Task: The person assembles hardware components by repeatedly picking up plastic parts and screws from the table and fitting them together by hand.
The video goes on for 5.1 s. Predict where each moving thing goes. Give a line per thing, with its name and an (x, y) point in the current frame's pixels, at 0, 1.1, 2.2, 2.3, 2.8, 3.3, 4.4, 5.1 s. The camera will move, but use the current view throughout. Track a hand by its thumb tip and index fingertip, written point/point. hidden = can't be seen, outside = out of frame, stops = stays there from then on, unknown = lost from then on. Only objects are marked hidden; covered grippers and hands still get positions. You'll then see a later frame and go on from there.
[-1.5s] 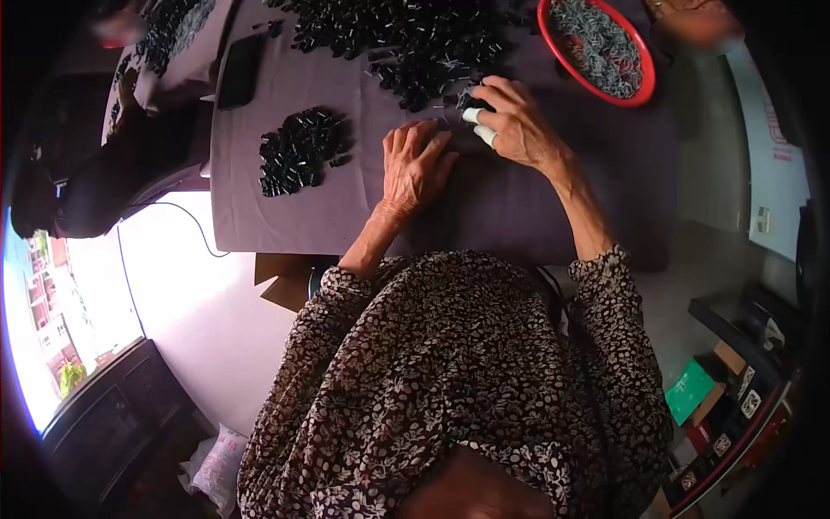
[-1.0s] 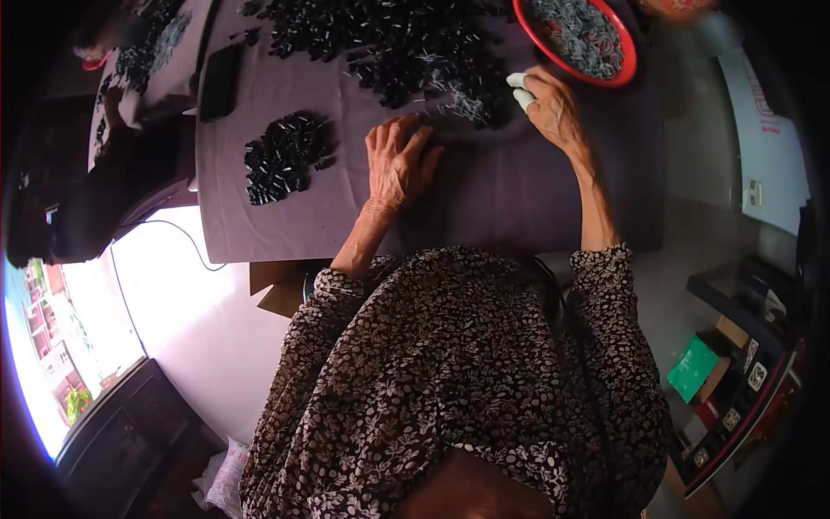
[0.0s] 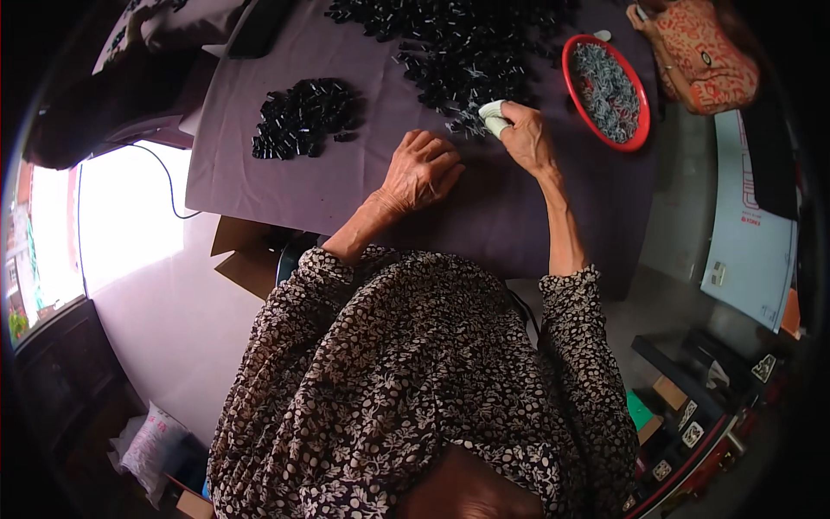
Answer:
small black plastic part: hidden hidden (453, 136) (444, 129) (428, 108) (459, 88) (454, 72) (456, 85)
left hand: (456, 169)/(456, 159) (456, 172)/(457, 161) (447, 137)/(453, 136) (430, 130)/(437, 129) (427, 113)/(428, 106) (455, 94)/(458, 79) (446, 86)/(451, 74) (450, 92)/(453, 82)
right hand: (495, 117)/(485, 105) (515, 132)/(499, 122) (475, 143)/(470, 130) (476, 107)/(469, 100) (474, 103)/(470, 96) (472, 85)/(464, 69) (463, 71)/(445, 52) (463, 80)/(447, 60)

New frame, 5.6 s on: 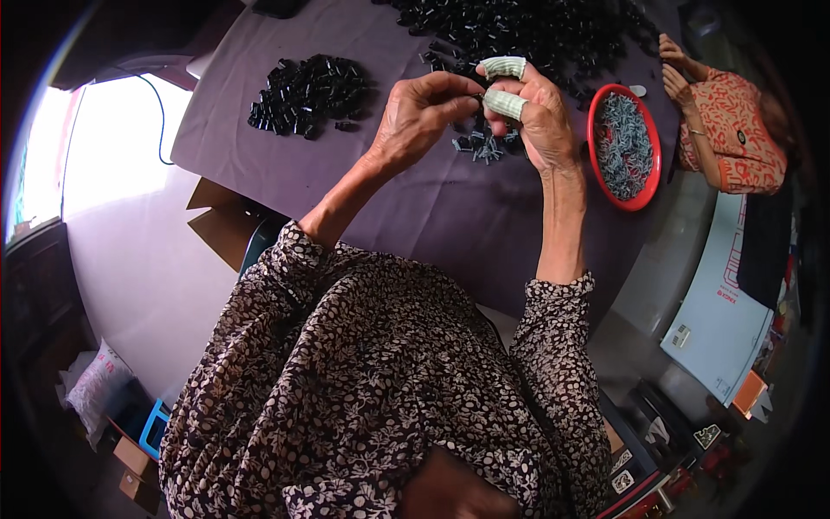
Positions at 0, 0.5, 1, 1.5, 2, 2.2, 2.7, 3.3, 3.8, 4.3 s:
small black plastic part: (481, 99) (478, 106) (485, 99) (481, 82) (489, 84) (487, 86) (476, 88) (448, 70) (469, 64) (541, 70)
small black plastic part: hidden hidden hidden hidden hidden hidden hidden hidden (498, 108) (558, 80)
left hand: (471, 104)/(478, 94) (468, 110)/(476, 100) (478, 103)/(482, 98) (471, 84)/(474, 84) (478, 85)/(492, 80) (474, 86)/(487, 80) (466, 91)/(473, 85) (436, 75)/(445, 72) (459, 70)/(466, 65) (533, 74)/(541, 66)
right hand: (491, 95)/(480, 70) (487, 100)/(474, 74) (494, 89)/(482, 68) (491, 89)/(486, 73) (508, 82)/(503, 72) (508, 86)/(503, 70) (492, 90)/(484, 67) (465, 129)/(464, 121) (511, 92)/(503, 90) (569, 96)/(572, 66)

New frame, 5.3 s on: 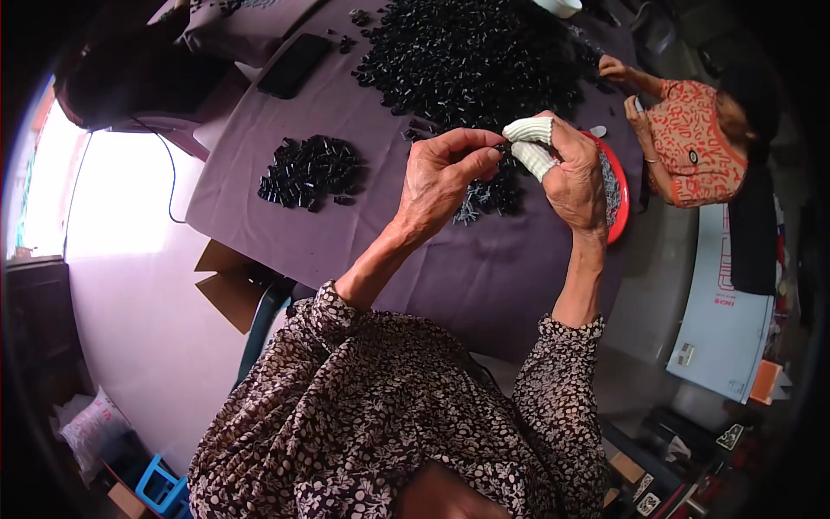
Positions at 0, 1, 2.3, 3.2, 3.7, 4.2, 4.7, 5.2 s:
small black plastic part: (502, 147) (475, 124) (484, 152) (484, 160) (478, 210) (474, 239) (334, 168) hidden
small black plastic part: (508, 145) (483, 128) (488, 155) (487, 165) (480, 212) (476, 241) (336, 169) hidden
left hand: (496, 152)/(497, 141) (466, 124)/(474, 132) (473, 142)/(479, 151) (473, 152)/(479, 160) (474, 202)/(477, 212) (471, 236)/(473, 242) (331, 173)/(331, 164) (348, 187)/(348, 176)
right hand: (526, 147)/(515, 129) (485, 146)/(494, 114) (487, 161)/(491, 142) (489, 171)/(492, 156) (486, 210)/(494, 210) (475, 245)/(485, 240) (485, 211)/(475, 203) (522, 212)/(513, 200)

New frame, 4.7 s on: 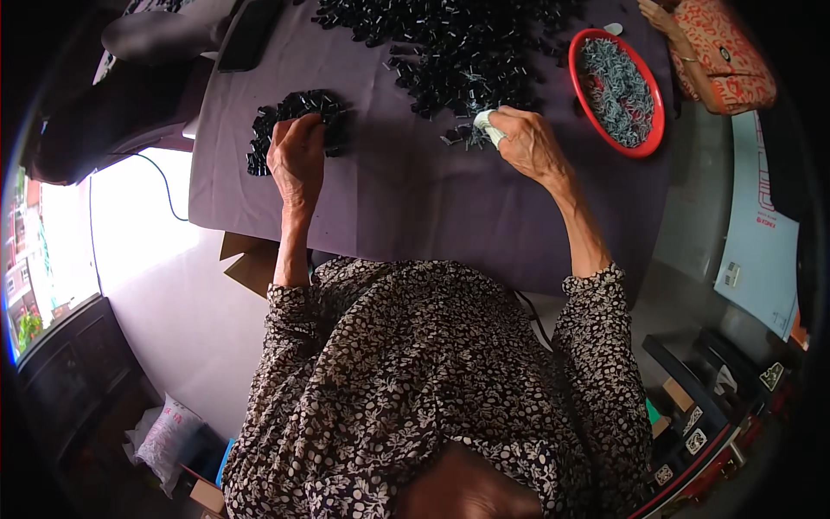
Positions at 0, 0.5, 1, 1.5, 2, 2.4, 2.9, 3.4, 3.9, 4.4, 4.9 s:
small black plastic part: hidden hidden hidden hidden hidden hidden hidden (444, 131) (450, 108) (466, 87) (469, 85)
left hand: (319, 126)/(315, 117) (339, 136)/(336, 125) (474, 163)/(481, 134) (471, 181)/(479, 157) (470, 199)/(474, 186) (448, 124)/(446, 116) (447, 128)/(450, 116) (436, 134)/(437, 117) (439, 107)/(446, 103) (449, 85)/(459, 79) (450, 83)/(461, 77)
right hand: (502, 129)/(489, 122) (546, 125)/(534, 113) (541, 136)/(525, 120) (518, 134)/(505, 122) (524, 120)/(516, 114) (511, 127)/(507, 122) (501, 125)/(498, 124) (492, 133)/(493, 132) (517, 114)/(510, 108) (488, 90)/(480, 71) (488, 79)/(478, 58)

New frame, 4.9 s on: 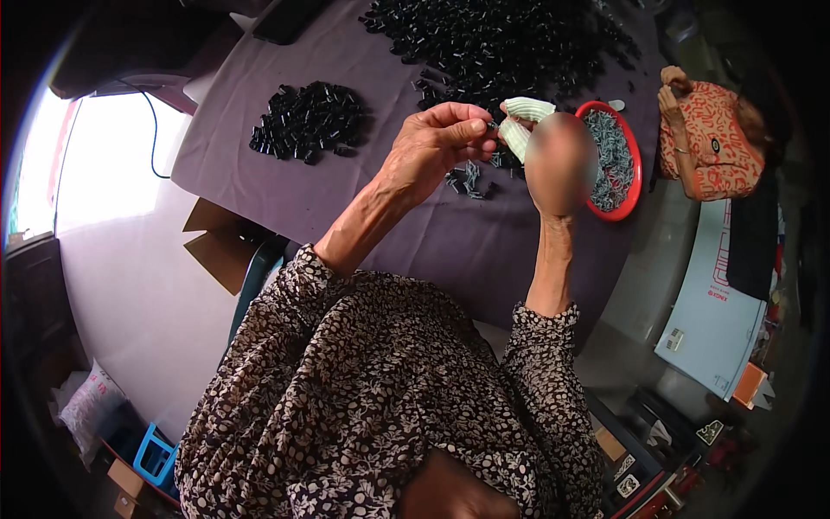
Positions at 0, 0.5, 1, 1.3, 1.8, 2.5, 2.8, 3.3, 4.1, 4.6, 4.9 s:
small black plastic part: (493, 126) (490, 124) (495, 111) (503, 107) (496, 106) (539, 103) (524, 104) (527, 102) (531, 104) (528, 98) (525, 95)
small black plastic part: hidden hidden hidden hidden (489, 184) (565, 116) (530, 109) (534, 106) (545, 97) (538, 94) (533, 91)
left hand: (477, 119)/(487, 117) (478, 122)/(482, 121) (492, 121)/(493, 114) (498, 110)/(501, 104) (485, 108)/(489, 101) (532, 106)/(534, 100) (520, 108)/(524, 101) (523, 105)/(526, 98) (525, 107)/(528, 98) (526, 107)/(527, 93) (521, 102)/(524, 93)
right hand: (511, 126)/(508, 105) (507, 125)/(503, 103) (514, 118)/(500, 95) (552, 113)/(548, 94) (487, 187)/(494, 184) (568, 125)/(576, 104) (541, 129)/(539, 104) (543, 120)/(546, 103) (559, 107)/(553, 84) (550, 107)/(546, 84) (546, 106)/(539, 81)

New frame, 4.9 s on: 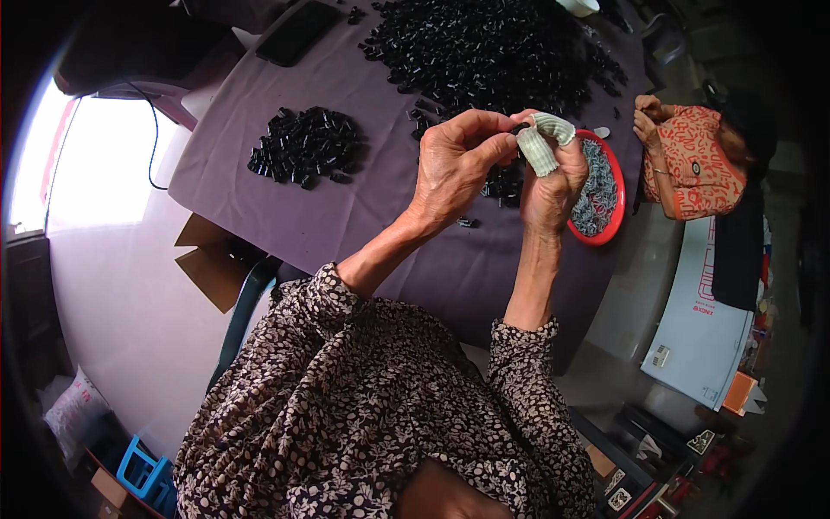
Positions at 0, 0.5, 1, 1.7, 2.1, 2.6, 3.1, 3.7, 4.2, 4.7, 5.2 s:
small black plastic part: (515, 130) (511, 134) (506, 137) (499, 172) (484, 203) (489, 216) (484, 222) (348, 148) hidden hidden hidden
small black plastic part: (523, 126) (517, 131) (512, 142) (503, 177) (487, 207) (492, 220) (486, 224) (353, 149) hidden hidden hidden
left hand: (511, 137)/(515, 128) (506, 137)/(508, 129) (498, 134)/(500, 136) (497, 170)/(497, 175) (481, 196)/(482, 203) (486, 212)/(485, 218) (479, 219)/(477, 223) (341, 151)/(342, 142) (423, 219)/(430, 212) (430, 190)/(438, 182) (445, 247)/(458, 240)
right hand: (535, 140)/(529, 117) (522, 139)/(523, 124) (517, 152)/(517, 120) (503, 186)/(512, 177) (488, 207)/(495, 205) (496, 219)/(500, 218) (483, 225)/(497, 226) (488, 195)/(481, 185) (492, 222)/(489, 212) (517, 217)/(517, 206) (504, 196)/(501, 182)

